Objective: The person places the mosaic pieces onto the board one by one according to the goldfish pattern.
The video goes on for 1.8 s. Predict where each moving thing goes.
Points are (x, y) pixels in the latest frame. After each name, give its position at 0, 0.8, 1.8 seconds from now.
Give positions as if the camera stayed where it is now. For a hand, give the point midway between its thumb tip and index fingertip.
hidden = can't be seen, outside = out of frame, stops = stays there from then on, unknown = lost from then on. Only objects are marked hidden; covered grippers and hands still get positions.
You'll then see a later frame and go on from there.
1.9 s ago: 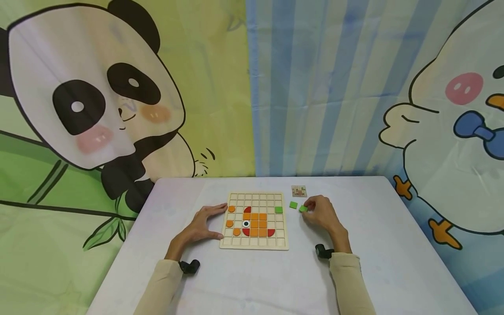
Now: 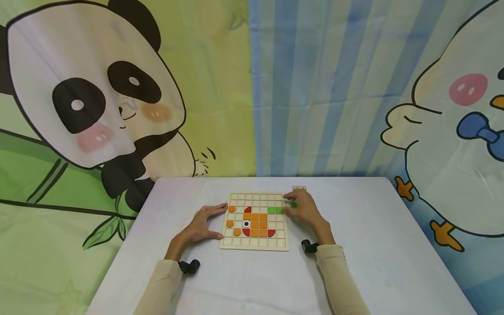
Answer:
green square mosaic tile: (294, 205) (294, 205) (273, 203)
right hand: (282, 204) (294, 207) (273, 203)

